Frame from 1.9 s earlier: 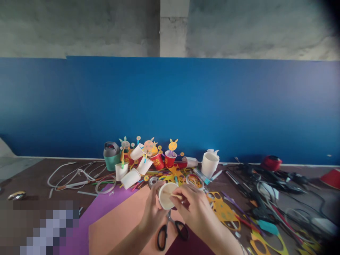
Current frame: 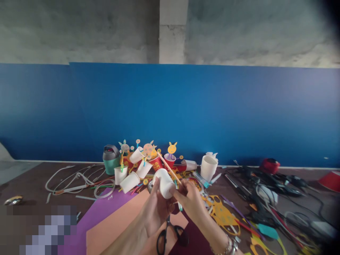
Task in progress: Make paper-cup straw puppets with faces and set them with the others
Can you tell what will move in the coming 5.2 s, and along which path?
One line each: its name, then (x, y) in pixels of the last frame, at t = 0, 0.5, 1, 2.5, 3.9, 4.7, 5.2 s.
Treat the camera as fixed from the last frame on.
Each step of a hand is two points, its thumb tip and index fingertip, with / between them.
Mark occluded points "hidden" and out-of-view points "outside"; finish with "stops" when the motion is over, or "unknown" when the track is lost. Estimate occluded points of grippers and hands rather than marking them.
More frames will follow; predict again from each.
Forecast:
white paper cup: (164, 183) (164, 183) (164, 181) (171, 191) (140, 172) (155, 177) (164, 183)
peach straw: (170, 169) (169, 171) (188, 154) (195, 194) (162, 186) (177, 159) (177, 159)
left hand: (158, 178)/(175, 186) (160, 179)/(176, 185) (169, 188)/(160, 176) (176, 200)/(171, 185) (139, 168)/(142, 164) (157, 178)/(159, 170) (174, 195)/(170, 177)
right hand: (173, 189)/(182, 193) (172, 190)/(181, 195) (191, 173)/(186, 176) (176, 192)/(179, 188) (172, 195)/(174, 208) (185, 179)/(188, 187) (184, 179)/(186, 186)

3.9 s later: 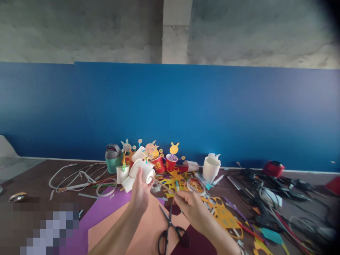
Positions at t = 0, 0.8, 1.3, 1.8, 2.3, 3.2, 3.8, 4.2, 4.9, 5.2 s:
white paper cup: (142, 171) (157, 177) (167, 184) (172, 192) (174, 193) (175, 196) (165, 181) (163, 179) (160, 175) (141, 168)
peach straw: (165, 186) (179, 160) (179, 160) (196, 152) (203, 169) (189, 174) (162, 164) (163, 174) (166, 180) (182, 176)
left hand: (142, 167)/(144, 164) (159, 178)/(161, 170) (177, 196)/(172, 178) (173, 195)/(172, 179) (168, 195)/(173, 179) (170, 198)/(176, 183) (168, 186)/(162, 172) unknown
right hand: (175, 196)/(177, 209) (188, 179)/(190, 188) (187, 179)/(189, 187) (200, 175)/(193, 179) (185, 185)/(183, 193) (181, 193)/(185, 206) (176, 197)/(175, 205) (183, 204)/(181, 206) (184, 205)/(184, 218) (191, 201)/(193, 213)

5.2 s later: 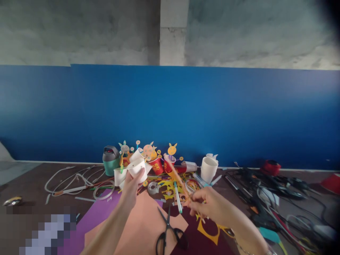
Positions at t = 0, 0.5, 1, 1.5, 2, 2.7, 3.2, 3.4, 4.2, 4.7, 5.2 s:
white paper cup: (138, 170) (169, 189) (170, 189) (171, 193) (171, 194) (172, 198) (173, 199) (171, 196) (160, 179) (143, 175) (159, 182)
peach straw: (178, 177) (165, 188) (157, 198) (158, 193) (201, 172) (193, 171) (191, 172) (185, 173) (162, 175) (178, 210) hidden
left hand: (145, 168)/(141, 165) (172, 199)/(169, 179) (173, 199)/(170, 180) (168, 199)/(170, 181) (165, 199)/(171, 181) (166, 202)/(174, 185) (169, 203)/(175, 186) (168, 202)/(174, 184) (166, 184)/(161, 175) (149, 172)/(147, 170) (164, 185)/(163, 181)
right hand: (188, 202)/(190, 214) (181, 201)/(175, 194) (180, 203)/(174, 202) (179, 203)/(176, 201) (179, 185)/(182, 193) (179, 189)/(179, 197) (178, 195)/(179, 202) (178, 199)/(179, 203) (173, 198)/(174, 207) (210, 230)/(208, 237) unknown

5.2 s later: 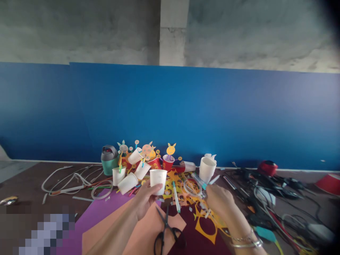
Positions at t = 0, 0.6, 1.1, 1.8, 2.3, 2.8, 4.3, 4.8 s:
white paper cup: (158, 181) (168, 190) (168, 190) (170, 192) (170, 192) (170, 191) (164, 183) (159, 186)
left hand: (163, 185)/(162, 181) (175, 201)/(170, 190) (174, 202)/(171, 192) (176, 207)/(173, 191) (177, 208)/(173, 190) (177, 208)/(174, 188) (161, 183)/(175, 188) (163, 193)/(159, 184)

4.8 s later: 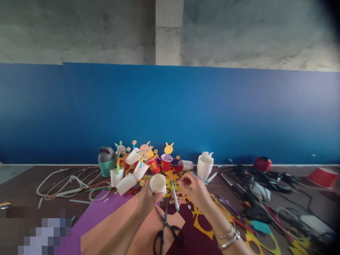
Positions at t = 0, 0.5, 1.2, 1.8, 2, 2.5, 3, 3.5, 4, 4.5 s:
purple straw: hidden hidden hidden hidden hidden hidden (165, 168) (155, 179) (147, 181) (147, 182)
left hand: (162, 193)/(158, 184) (162, 197)/(154, 183) (159, 197)/(162, 196) (163, 201)/(166, 195) (162, 201)/(165, 194) (154, 195)/(156, 188) (150, 188)/(151, 183) (150, 187)/(151, 184) (147, 184)/(145, 184) (145, 183)/(145, 182)
right hand: (181, 180)/(183, 184) (189, 179)/(188, 182) (176, 183)/(172, 177) (169, 176)/(168, 180) (169, 175)/(168, 178) (168, 176)/(166, 176) (165, 167)/(163, 169) (158, 179)/(156, 177) (172, 175)/(169, 175) (171, 177)/(169, 175)

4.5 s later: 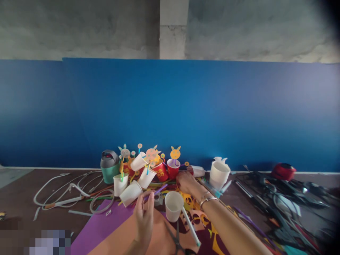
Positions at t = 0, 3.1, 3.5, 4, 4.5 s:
purple straw: (156, 193) (156, 200) (155, 202) (155, 202) (155, 199)
left hand: (153, 195)/(153, 193) (150, 190)/(149, 190) (149, 192)/(149, 192) (149, 192)/(149, 192) (151, 189)/(150, 188)
right hand: (180, 185)/(177, 183) (181, 186)/(176, 186) (164, 187)/(161, 187) (167, 187)/(165, 185) (194, 190)/(193, 192)

